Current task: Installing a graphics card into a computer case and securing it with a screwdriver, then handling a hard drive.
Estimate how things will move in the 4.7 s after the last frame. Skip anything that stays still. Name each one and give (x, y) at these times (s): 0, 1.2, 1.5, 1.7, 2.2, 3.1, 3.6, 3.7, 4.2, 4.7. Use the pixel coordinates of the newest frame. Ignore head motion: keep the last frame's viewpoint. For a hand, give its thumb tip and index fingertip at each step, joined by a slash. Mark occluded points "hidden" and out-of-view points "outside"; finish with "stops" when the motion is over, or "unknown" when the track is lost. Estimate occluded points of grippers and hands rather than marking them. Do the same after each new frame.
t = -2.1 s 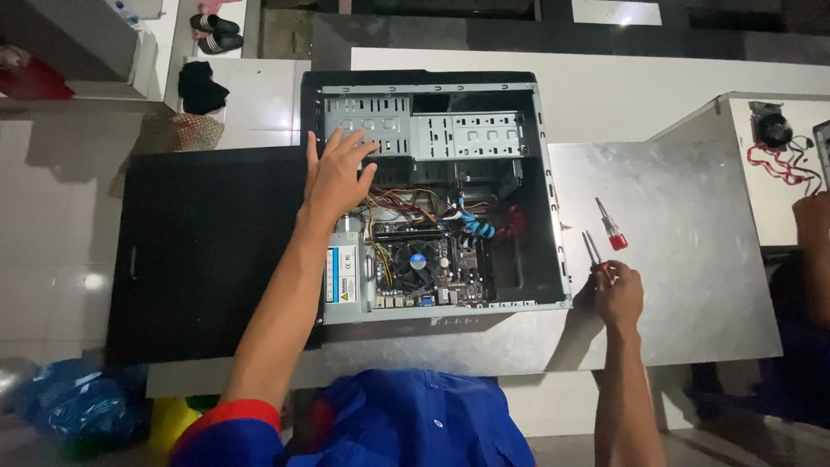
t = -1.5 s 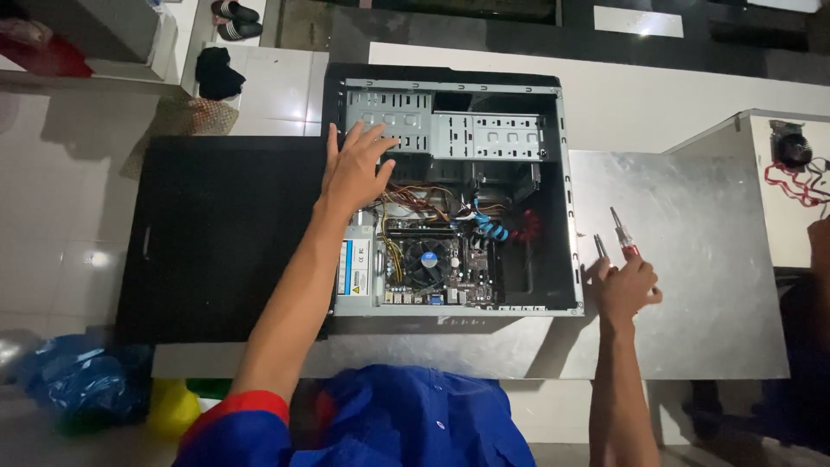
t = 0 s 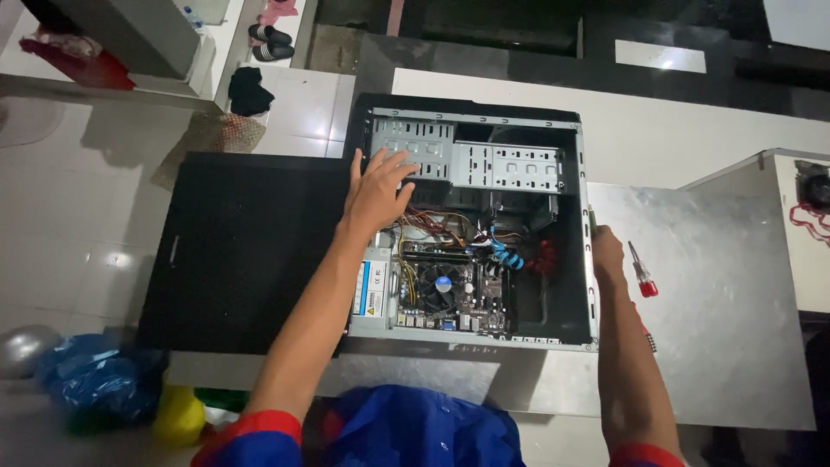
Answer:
green graphics card with copper heatsink: (593, 227) (488, 178) (486, 207) (475, 202) (457, 194) (458, 181) (457, 174) (456, 172) (458, 182) (447, 174)
left hand: (415, 182)/(417, 167) (456, 216)/(456, 197) (447, 231)/(449, 212) (441, 204)/(436, 176) (413, 161)/(410, 177) (406, 165)/(408, 151) (397, 161)/(401, 148) (397, 161)/(399, 150) (405, 169)/(408, 133) (393, 160)/(401, 135)
right hand: (588, 235)/(598, 232) (493, 181)/(492, 177) (523, 176)/(521, 172) (522, 177)/(521, 175) (500, 187)/(508, 187) (499, 185)/(509, 187) (500, 185)/(507, 176) (502, 184)/(506, 174) (521, 181)/(517, 185) (492, 193)/(502, 165)

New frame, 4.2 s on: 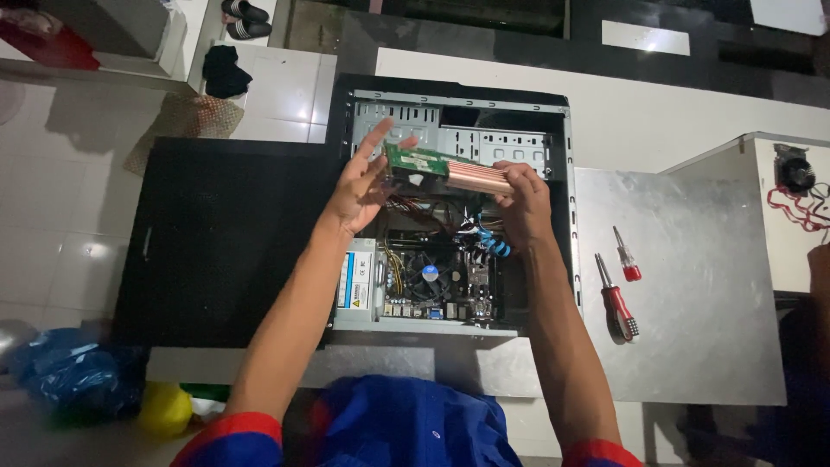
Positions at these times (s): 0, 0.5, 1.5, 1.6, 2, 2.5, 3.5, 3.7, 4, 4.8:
green graphics card with copper heatsink: (445, 170) (433, 161) (434, 171) (433, 172) (432, 178) (435, 187) (442, 150) (444, 163) (449, 166) (467, 198)
left hand: (389, 157)/(392, 119) (376, 147)/(385, 120) (385, 151)/(390, 126) (386, 152)/(392, 128) (394, 157)/(398, 134) (395, 157)/(403, 139) (447, 202)/(441, 189) (445, 194)/(435, 195) (442, 191)/(434, 198) (446, 207)/(453, 185)
right hand: (510, 168)/(505, 172) (479, 181)/(490, 152) (483, 181)/(485, 167) (478, 182)/(483, 170) (462, 192)/(467, 180) (455, 202)/(461, 200) (459, 183)/(453, 187) (457, 187)/(455, 180) (465, 186)/(462, 177) (510, 174)/(478, 185)

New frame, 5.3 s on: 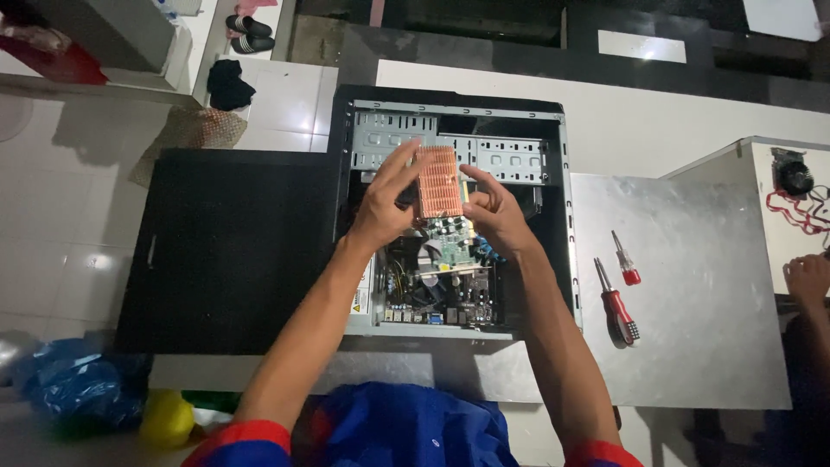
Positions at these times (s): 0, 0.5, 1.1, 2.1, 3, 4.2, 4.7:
green graphics card with copper heatsink: (444, 210) (443, 198) (440, 208) (438, 216) (439, 222) (444, 181) (442, 181)
left hand: (416, 190)/(437, 155) (447, 199)/(428, 170) (439, 207)/(442, 192) (437, 222)/(438, 202) (437, 226)/(440, 208) (429, 181)/(396, 156) (434, 184)/(391, 158)
right hand: (460, 209)/(464, 167) (459, 203)/(461, 182) (468, 191)/(464, 180) (459, 204)/(462, 186) (464, 208)/(466, 193) (474, 192)/(487, 179) (470, 192)/(483, 178)

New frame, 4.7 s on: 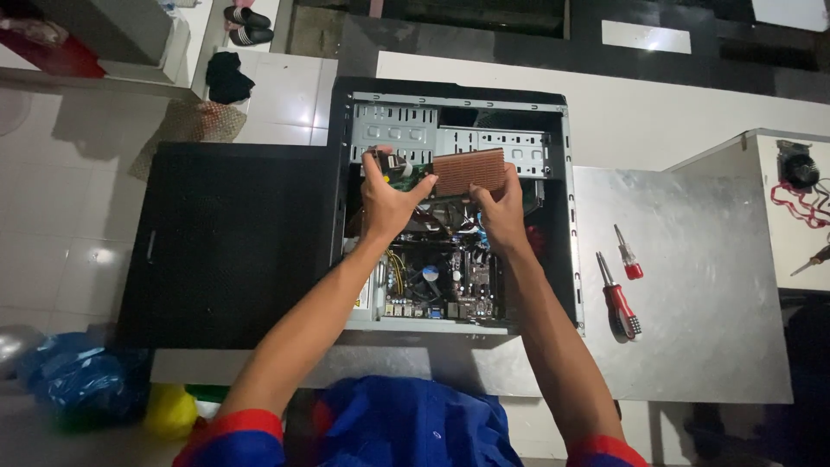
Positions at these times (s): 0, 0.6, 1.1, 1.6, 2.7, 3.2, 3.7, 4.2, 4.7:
green graphics card with copper heatsink: (441, 174) (440, 175) (436, 174) (439, 174) (439, 174) (453, 189) stops
left hand: (433, 177)/(388, 151) (432, 178)/(390, 155) (431, 180)/(386, 159) (431, 176)/(389, 155) (433, 175)/(377, 140) (437, 186)/(428, 182) (437, 193)/(429, 201) (444, 201)/(425, 205) (441, 199)/(431, 201)

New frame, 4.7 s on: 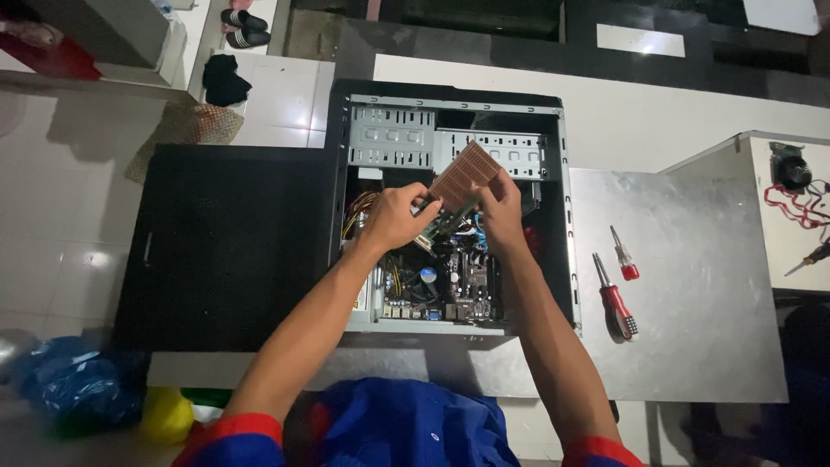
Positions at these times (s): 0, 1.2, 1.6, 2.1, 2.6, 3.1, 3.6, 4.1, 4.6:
green graphics card with copper heatsink: (451, 196) (446, 188) (454, 186) (445, 198) (449, 207) (495, 193) (499, 194) (484, 197) (477, 199)
bundle of multicolored power cables: (463, 228) (463, 228) (463, 228) (463, 228) (463, 228) (463, 228) (463, 228) (463, 228) (426, 229)
left hand: (439, 201)/(429, 203) (432, 178)/(417, 207) (439, 185)/(424, 209) (444, 194)/(434, 176) (438, 183)/(444, 173) (432, 181)/(438, 188) (429, 180)/(433, 193) (449, 199)/(450, 201) (448, 212)/(446, 211)
right hand: (467, 184)/(470, 168) (476, 182)/(462, 176) (473, 179)/(466, 166) (463, 185)/(466, 166) (438, 193)/(429, 186) (512, 169)/(498, 169) (533, 165)/(521, 164) (508, 171)/(494, 170) (494, 177)/(482, 190)

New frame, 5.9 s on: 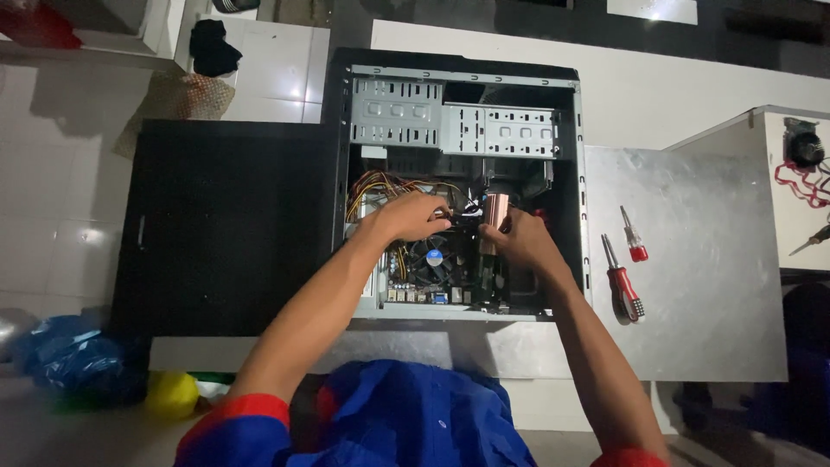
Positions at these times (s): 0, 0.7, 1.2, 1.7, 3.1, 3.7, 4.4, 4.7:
green graphics card with copper heatsink: (492, 249) (497, 248) (491, 250) (494, 244) (486, 252) (524, 228) stops
bundle of multicolored power cables: (453, 214) (455, 213) (456, 219) (458, 221) (457, 217) (466, 202) stops
left hand: (448, 222)/(446, 213) (453, 220)/(450, 202) (458, 225)/(459, 210) (460, 231)/(459, 215) (463, 216)/(460, 210) (465, 200)/(457, 205) (465, 208)/(459, 205) (463, 207)/(458, 208)
right hand: (480, 228)/(498, 235) (487, 227)/(496, 226) (479, 232)/(494, 234) (478, 221)/(499, 228) (472, 233)/(491, 240) (524, 200)/(533, 207) (527, 195)/(542, 195) (523, 196)/(539, 198)

